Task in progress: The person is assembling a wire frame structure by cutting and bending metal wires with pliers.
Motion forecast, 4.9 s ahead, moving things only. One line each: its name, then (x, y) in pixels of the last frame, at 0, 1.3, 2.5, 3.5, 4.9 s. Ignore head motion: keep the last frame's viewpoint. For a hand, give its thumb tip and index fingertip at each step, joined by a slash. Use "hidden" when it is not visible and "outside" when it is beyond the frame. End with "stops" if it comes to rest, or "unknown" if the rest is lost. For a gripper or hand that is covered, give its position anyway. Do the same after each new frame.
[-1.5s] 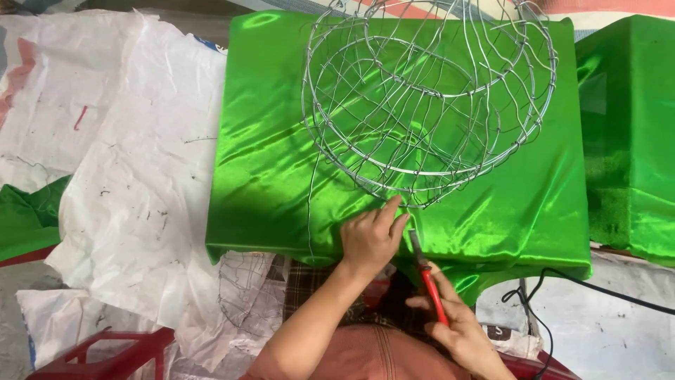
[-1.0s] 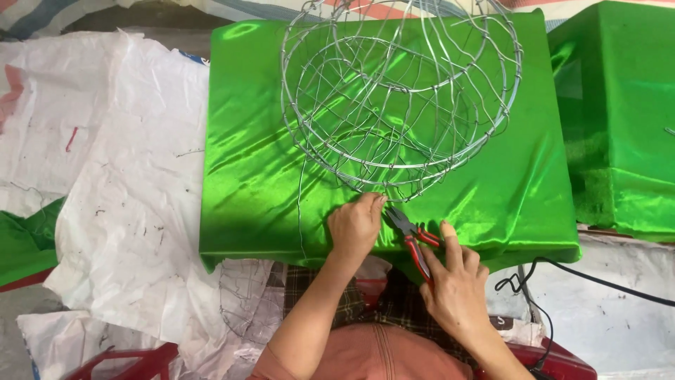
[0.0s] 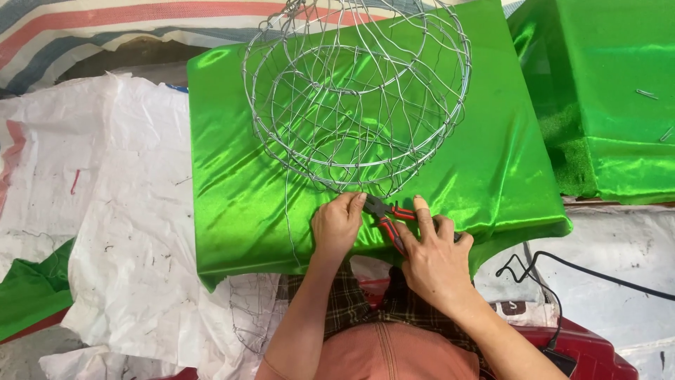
red and black pliers: (388, 218) (396, 224) (512, 168) (495, 167) (495, 167)
left hand: (362, 195)/(361, 199) (358, 202)/(357, 189) (294, 239)/(274, 214) (368, 222)/(369, 196) (378, 225)/(379, 205)
right hand: (415, 267)/(399, 229) (419, 263)/(410, 233) (499, 203)/(517, 185) (412, 192)/(417, 178) (398, 195)/(425, 169)

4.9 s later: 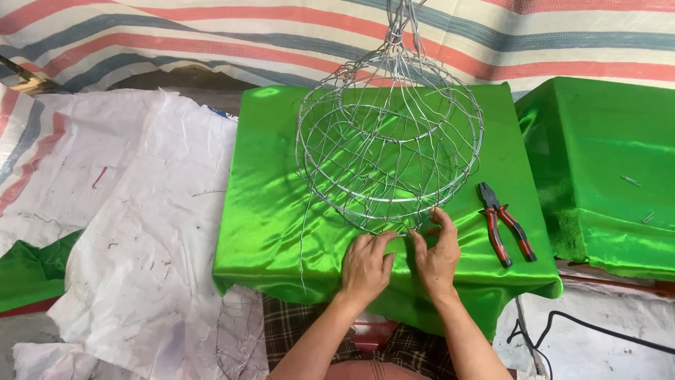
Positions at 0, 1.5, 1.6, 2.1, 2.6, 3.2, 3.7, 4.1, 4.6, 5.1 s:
left hand: (389, 256)/(392, 237) (389, 252)/(392, 235) (389, 252)/(392, 234) (387, 250)/(389, 234) (387, 251)/(389, 234) (376, 243)/(370, 212) (378, 241)/(366, 211) (386, 247)/(383, 245) (386, 245)/(378, 247) (389, 247)/(377, 248)
right hand: (410, 232)/(438, 211) (428, 197)/(456, 177) (426, 197)/(455, 177) (422, 178)/(439, 162) (420, 184)/(440, 160) (389, 228)/(420, 207) (380, 242)/(405, 234) (389, 240)/(412, 231) (382, 200)/(403, 182) (393, 200)/(403, 185)

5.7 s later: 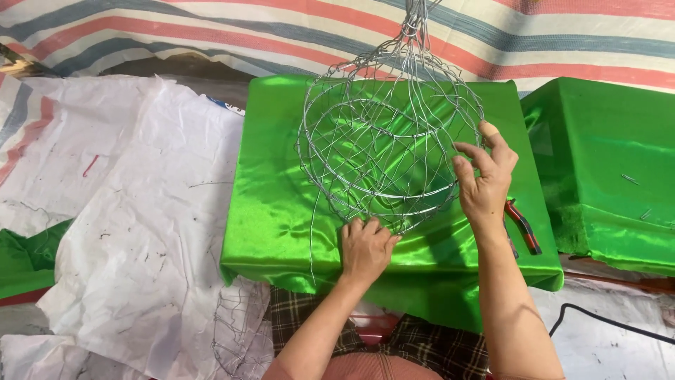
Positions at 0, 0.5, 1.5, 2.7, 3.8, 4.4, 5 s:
long metal wire strand: (312, 222) (312, 222) (312, 222) (312, 222) hidden (281, 163) (313, 132)
right hand: (456, 156)/(455, 146) (457, 142)/(485, 114) (398, 237)/(403, 232) (398, 237)/(399, 229) (407, 230)/(409, 235) (392, 303)/(382, 288) (412, 283)/(406, 273)

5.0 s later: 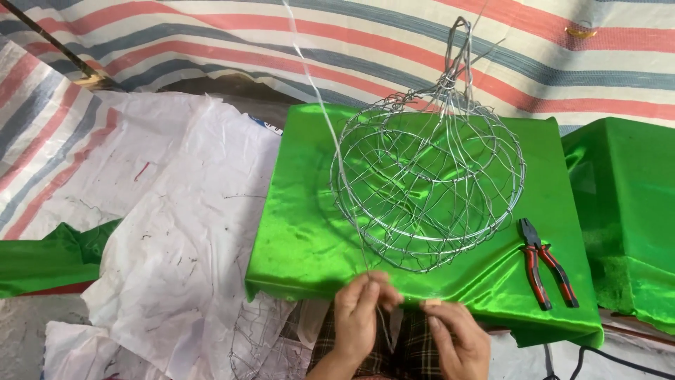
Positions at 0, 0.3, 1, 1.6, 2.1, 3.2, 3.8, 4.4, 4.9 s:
wire basket frame: (428, 177) (428, 177) (428, 177) (428, 177) (433, 177) (437, 191) (439, 193) (450, 177) (445, 172)
long metal wire strand: (341, 164) (355, 195) (392, 276) (369, 285) (426, 244) (427, 287) (425, 283) (435, 271) (422, 269)
left hand: (378, 283)/(392, 281) (403, 235)/(410, 233) (414, 244)/(415, 238) (429, 245)/(428, 233) (436, 234)/(430, 233) (436, 237)/(441, 188) (437, 226)/(434, 215) (460, 199)/(449, 205) (449, 187)/(438, 192)
right hand: (429, 322)/(423, 311) (417, 323)/(410, 315) (410, 289)/(422, 265) (413, 261)/(413, 267) (409, 267)/(414, 284) (425, 315)/(431, 322) (419, 325)/(423, 331) (425, 332)/(419, 334) (411, 345)/(411, 353)

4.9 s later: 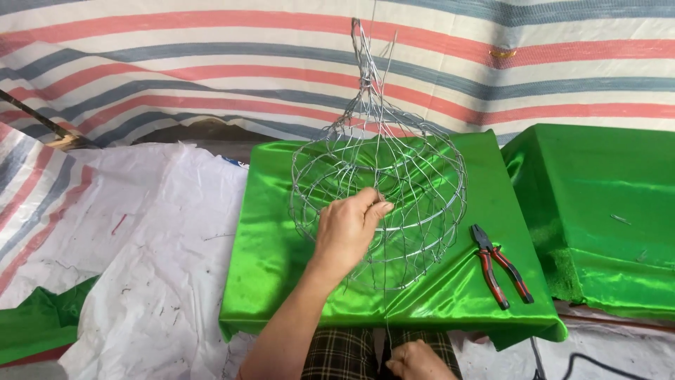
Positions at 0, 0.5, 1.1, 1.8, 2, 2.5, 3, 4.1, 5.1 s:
long metal wire strand: (385, 285) (389, 282) (388, 284) (385, 286) (385, 285) (384, 267) (386, 285) (389, 277) (387, 305)
left hand: (388, 205)/(381, 211) (395, 208)/(384, 220) (393, 209)/(385, 218) (393, 221)/(381, 230) (393, 226)/(385, 222) (394, 236)/(387, 235) (382, 244)/(388, 206) (388, 231)/(391, 221) (395, 257)/(391, 246)
right hand: (392, 363)/(394, 371) (386, 358)/(397, 366) (384, 359)/(394, 363) (394, 330)/(396, 326) (389, 307)/(389, 300) (382, 280)/(388, 263) (383, 269)/(394, 282) (393, 289)/(393, 280) (385, 329)/(390, 346)

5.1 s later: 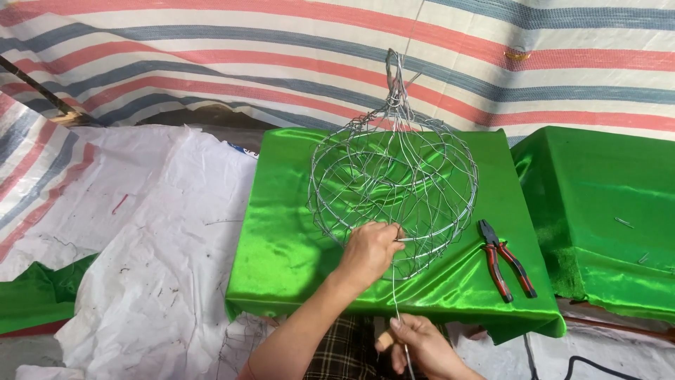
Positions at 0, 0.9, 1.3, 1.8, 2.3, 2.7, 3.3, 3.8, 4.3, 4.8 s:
long metal wire strand: (394, 296) (422, 302) (433, 296) (451, 286) (493, 325) (420, 300) (414, 305) (412, 293) (467, 199) hidden
left hand: (406, 247)/(402, 237) (401, 246)/(408, 220) (402, 243)/(405, 227) (406, 237)/(405, 230) (384, 265)/(389, 245) (380, 249)/(409, 256) (412, 260)/(424, 263) (411, 264)/(414, 274) (408, 268)/(412, 267) (413, 261)/(411, 263)
right hand: (391, 319)/(396, 336) (411, 321)/(419, 310) (410, 269)/(417, 262) (391, 283)/(403, 273) (425, 296)/(419, 289) (423, 319)/(414, 312) (412, 360)/(412, 336) (435, 297)/(413, 299) (453, 210)/(431, 220) (386, 229)/(369, 239)

